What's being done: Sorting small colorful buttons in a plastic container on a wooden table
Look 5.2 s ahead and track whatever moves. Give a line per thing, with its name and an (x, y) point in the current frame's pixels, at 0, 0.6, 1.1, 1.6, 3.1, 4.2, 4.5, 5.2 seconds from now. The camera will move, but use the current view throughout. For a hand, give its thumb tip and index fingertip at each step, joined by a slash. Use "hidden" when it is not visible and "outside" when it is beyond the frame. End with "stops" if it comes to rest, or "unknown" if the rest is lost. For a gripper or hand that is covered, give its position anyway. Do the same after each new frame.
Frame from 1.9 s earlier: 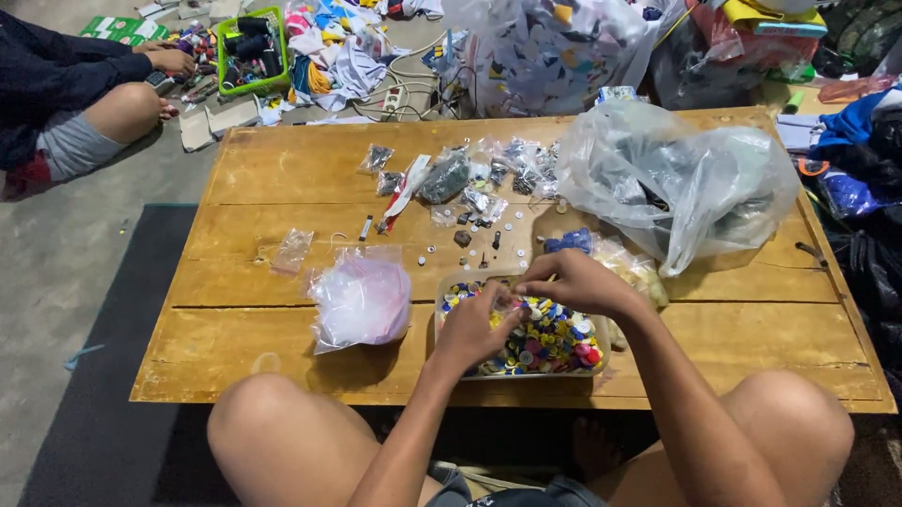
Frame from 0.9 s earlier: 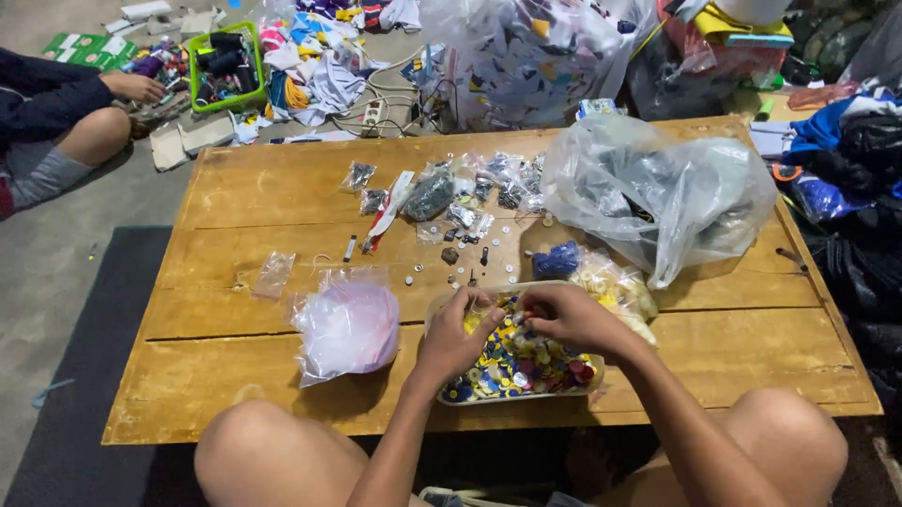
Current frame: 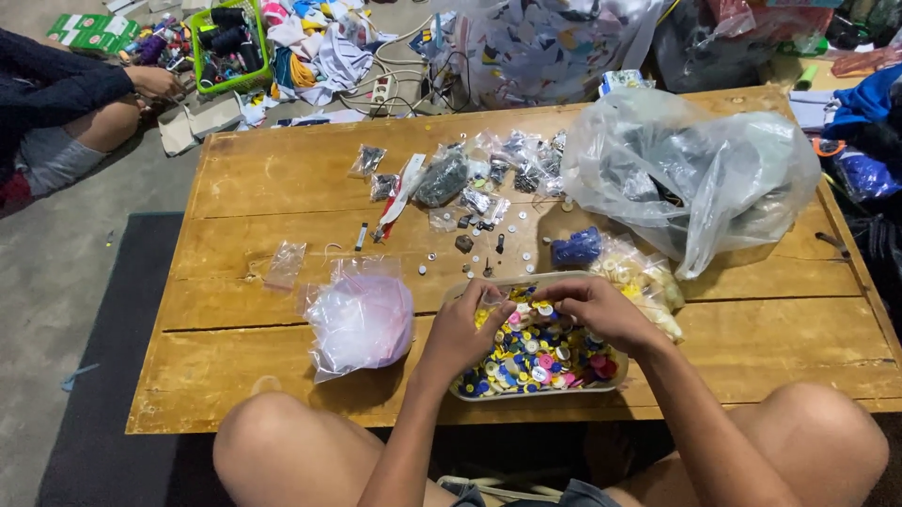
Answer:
small clear plastic bag of yellow buttons: (488, 304) (490, 311) (499, 317) (506, 321) (495, 312) stops
left hand: (516, 302)/(500, 300) (516, 301)/(499, 298) (520, 316)/(503, 306) (521, 336)/(505, 315) (512, 310)/(502, 306) stops
right hand: (560, 306)/(533, 291) (537, 325)/(527, 308) (540, 311)/(526, 300) (530, 300)/(519, 292) (541, 298)/(530, 287) (539, 310)/(525, 298) (539, 309)/(528, 307) (525, 335)/(527, 324)

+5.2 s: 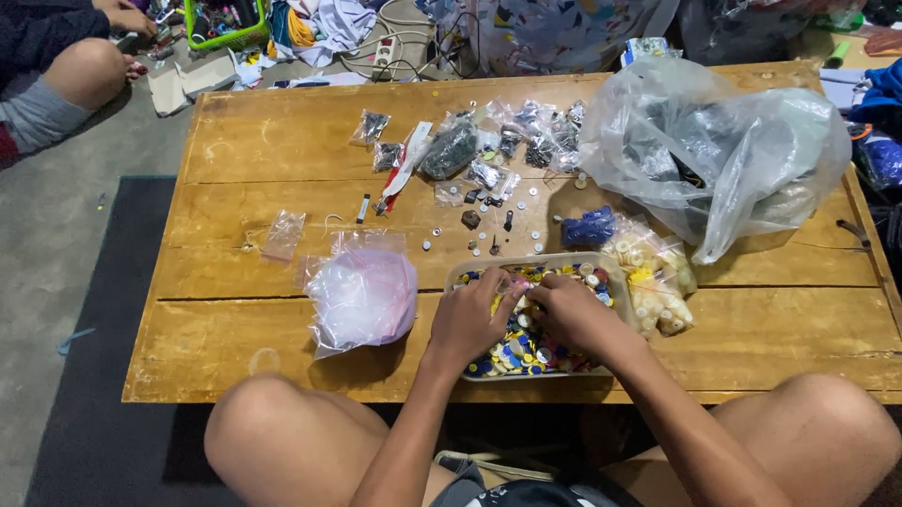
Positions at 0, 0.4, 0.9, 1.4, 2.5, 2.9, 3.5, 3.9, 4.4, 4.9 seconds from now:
small clear plastic bag of yellow buttons: (505, 299) (503, 296) (507, 297) (519, 308) (522, 311) (512, 306) (500, 290) stops
left hand: (521, 291)/(507, 285) (519, 290)/(506, 287) (521, 292)/(507, 286) (531, 323)/(517, 302) (527, 333)/(523, 300) (526, 322)/(522, 296) (516, 292)/(513, 285) (526, 299)/(516, 279) (525, 297)/(500, 275) (529, 304)/(515, 288)
right hand: (530, 316)/(533, 305) (543, 291)/(534, 286) (546, 292)/(536, 284) (551, 290)/(535, 284) (550, 311)/(533, 292) (569, 289)/(556, 271) (581, 304)/(572, 283) (534, 306)/(537, 281) (550, 310)/(539, 290) (573, 290)/(544, 266)

